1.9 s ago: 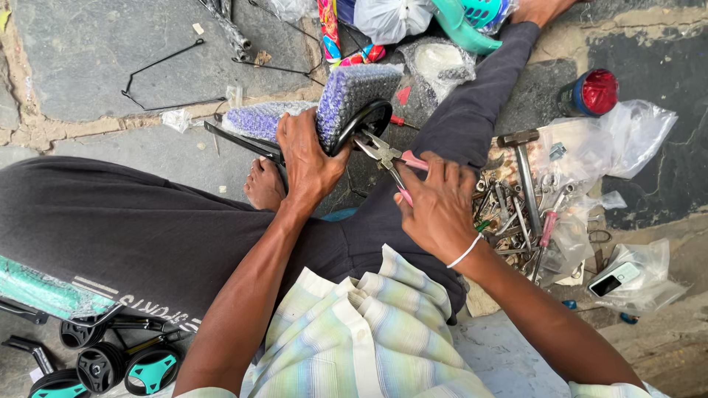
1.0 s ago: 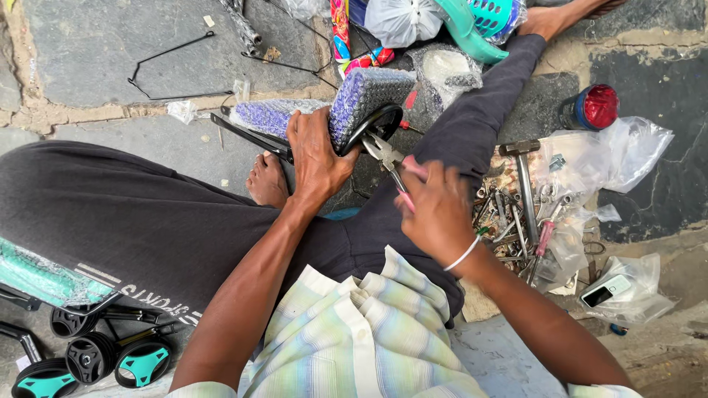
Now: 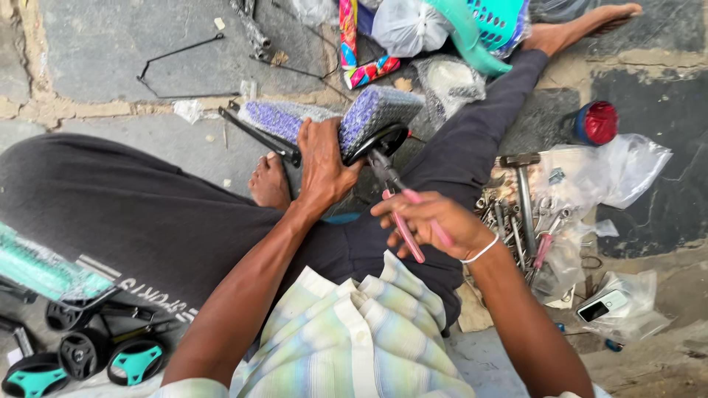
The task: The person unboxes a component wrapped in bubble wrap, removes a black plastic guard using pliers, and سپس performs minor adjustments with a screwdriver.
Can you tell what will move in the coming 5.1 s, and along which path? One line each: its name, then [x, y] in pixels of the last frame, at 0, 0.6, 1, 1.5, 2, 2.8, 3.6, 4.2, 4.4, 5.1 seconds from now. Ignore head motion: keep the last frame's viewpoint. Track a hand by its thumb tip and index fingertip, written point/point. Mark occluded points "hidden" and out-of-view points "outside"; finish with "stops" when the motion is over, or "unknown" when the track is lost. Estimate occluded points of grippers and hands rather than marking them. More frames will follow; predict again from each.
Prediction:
purple bubble-wrapped backrest seat with black frame: [343, 122] [341, 119] [340, 122] [336, 120] [332, 120] [317, 129] outside [20, 262] [11, 266] [11, 266]
pink-handled pliers: [398, 199] [402, 193] [392, 188] [396, 195] [385, 187] [391, 204] [372, 183] [366, 176] [346, 180] [350, 140]
left hand: [360, 158]/[343, 118] [360, 158]/[344, 120] [360, 159]/[343, 119] [358, 162]/[346, 125] [362, 151]/[338, 115] [351, 167]/[342, 129] outside [81, 318]/[58, 276] [68, 299]/[54, 267] outside
right hand: [402, 202]/[377, 211] [393, 210]/[381, 211] [379, 221]/[393, 193] [393, 233]/[388, 218] [377, 218]/[384, 188] [393, 241]/[380, 235] [367, 174]/[360, 174] [352, 193]/[356, 193] [340, 192]/[348, 171] [342, 155]/[355, 140]

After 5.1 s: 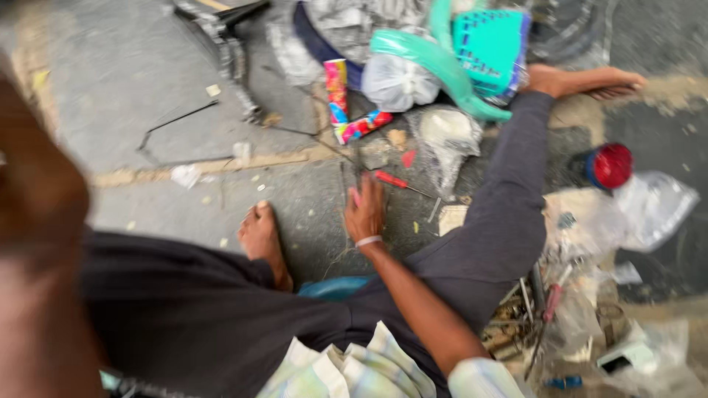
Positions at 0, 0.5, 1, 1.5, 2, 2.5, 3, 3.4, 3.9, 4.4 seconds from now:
pink-handled pliers: [357, 188] [363, 175] [379, 192] stops
bubble-wrapped bicycle saddle with black post: [447, 138] [447, 138] [418, 106] hidden hidden hidden hidden outside outside hidden
left hand: [125, 128]/[88, 94] [236, 125]/[222, 69] [214, 105]/[194, 66] outside outside [268, 343]/[184, 332] [255, 375]/[220, 356] [246, 375]/[223, 342] [233, 395]/[221, 365] [257, 396]/[224, 360]
right hand: [351, 192]/[364, 175] [366, 174]/[377, 184] [419, 117]/[434, 113] [304, 363]/[286, 287] [262, 355]/[255, 360] [275, 380]/[269, 366] [290, 336]/[274, 336] [264, 346]/[260, 344] [269, 336]/[277, 334] [279, 347]/[270, 357]

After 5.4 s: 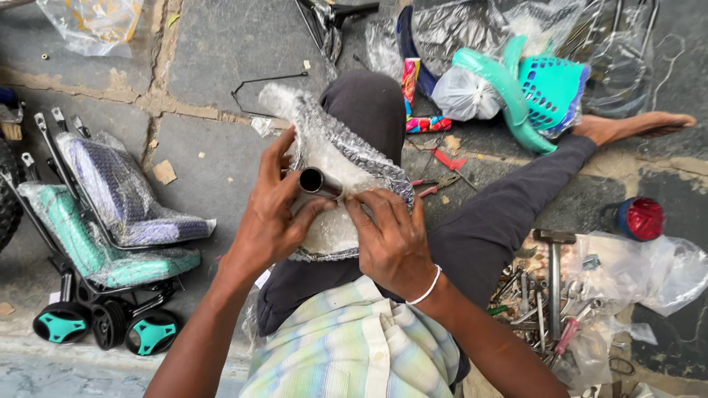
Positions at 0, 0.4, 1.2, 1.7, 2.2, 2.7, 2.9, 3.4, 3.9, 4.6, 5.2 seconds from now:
bubble-wrapped bicycle saddle with black post: [334, 182] [332, 177] [335, 200] [332, 193] [327, 187] [330, 179] [319, 178] [294, 195] [320, 201] [350, 205] [346, 213]
red-handled screwdriver: [454, 167] [454, 167] [454, 167] [454, 167] [454, 167] [454, 167] [454, 167] [443, 174] [465, 191] [401, 225] [395, 220]
left hand: [331, 205]/[322, 185] [309, 181]/[303, 159] [331, 204]/[322, 201] [318, 174]/[319, 163] [309, 197]/[321, 174] [333, 201]/[313, 173] [333, 193]/[305, 167] [310, 218]/[281, 184] [330, 218]/[296, 179] [358, 229]/[336, 188] [355, 233]/[339, 206]
right hand: [363, 224]/[351, 199] [356, 219]/[348, 190] [350, 209]/[355, 198] [353, 207]/[355, 200] [349, 216]/[345, 196] [350, 209]/[351, 184] [419, 176]/[425, 165] [443, 175]/[445, 172] [469, 185]/[467, 182] [409, 251]/[406, 226] [400, 243]/[397, 218]

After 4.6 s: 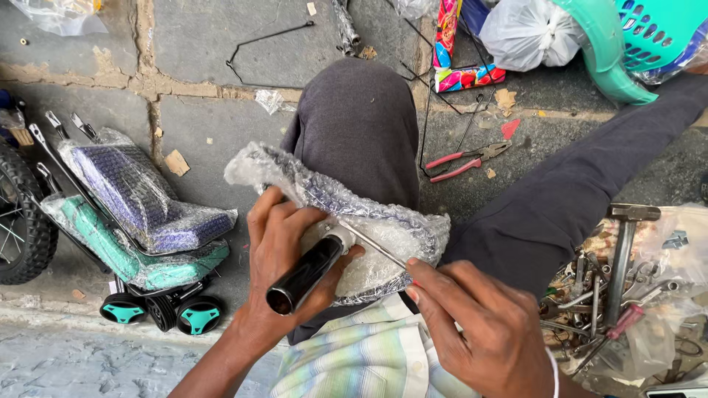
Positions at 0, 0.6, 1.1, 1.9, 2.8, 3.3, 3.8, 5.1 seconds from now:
red-handled screwdriver: [407, 269] [394, 271] [399, 273] [406, 314] [436, 325] [429, 322] [420, 312] [416, 309]
left hand: [358, 255]/[324, 215] [355, 259]/[330, 233] [354, 260]/[308, 223] [354, 252]/[323, 229] [362, 247]/[330, 228] [364, 252]/[337, 228] [361, 249]/[332, 232] [358, 251]/[323, 232]
right hand: [417, 298]/[416, 265] [406, 289]/[403, 256] [413, 299]/[409, 264] [417, 330]/[425, 303] [434, 315]/[428, 296] [420, 320]/[413, 305] [414, 322]/[402, 304] [418, 328]/[406, 312]

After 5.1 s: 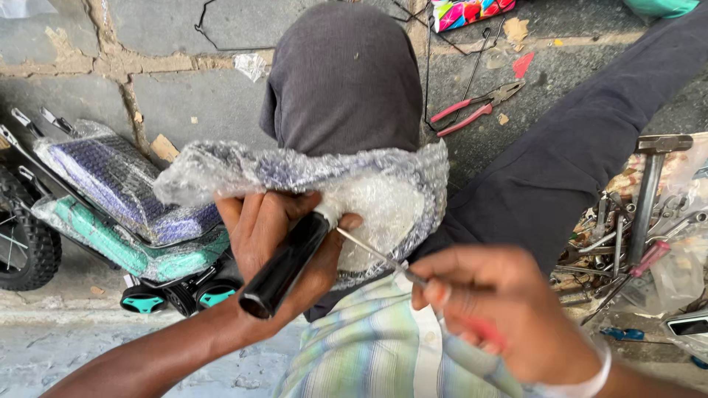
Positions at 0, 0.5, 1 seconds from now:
bubble-wrapped bicycle saddle with black post: [329, 208] [338, 222] [338, 220]
red-handled screwdriver: [423, 284] [423, 300] [420, 290]
left hand: [354, 224]/[311, 208] [365, 236]/[323, 219] [368, 240]/[324, 215]
right hand: [429, 299]/[415, 282] [427, 319]/[424, 287] [428, 316]/[425, 283]

